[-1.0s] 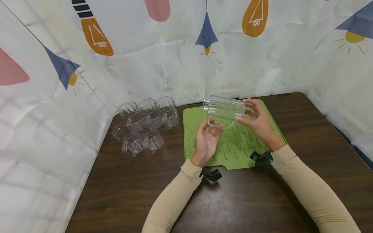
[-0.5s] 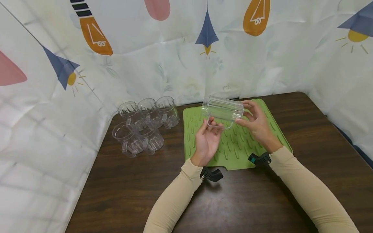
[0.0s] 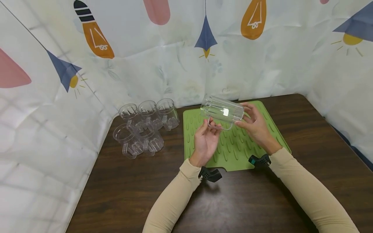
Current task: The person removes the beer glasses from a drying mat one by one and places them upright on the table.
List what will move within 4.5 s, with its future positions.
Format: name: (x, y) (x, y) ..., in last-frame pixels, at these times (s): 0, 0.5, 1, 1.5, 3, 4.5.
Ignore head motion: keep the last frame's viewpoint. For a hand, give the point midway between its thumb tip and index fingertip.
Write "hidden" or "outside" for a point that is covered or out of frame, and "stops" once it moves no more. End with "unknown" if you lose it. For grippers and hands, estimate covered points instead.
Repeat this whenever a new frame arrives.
clear beer glass with handle: (222, 111) (222, 111) (218, 113) (207, 118) (178, 125) (168, 132)
left hand: (204, 119) (205, 119) (203, 122) (195, 127) (170, 134) (163, 142)
right hand: (233, 113) (236, 112) (250, 109) (260, 116) (270, 142) unknown

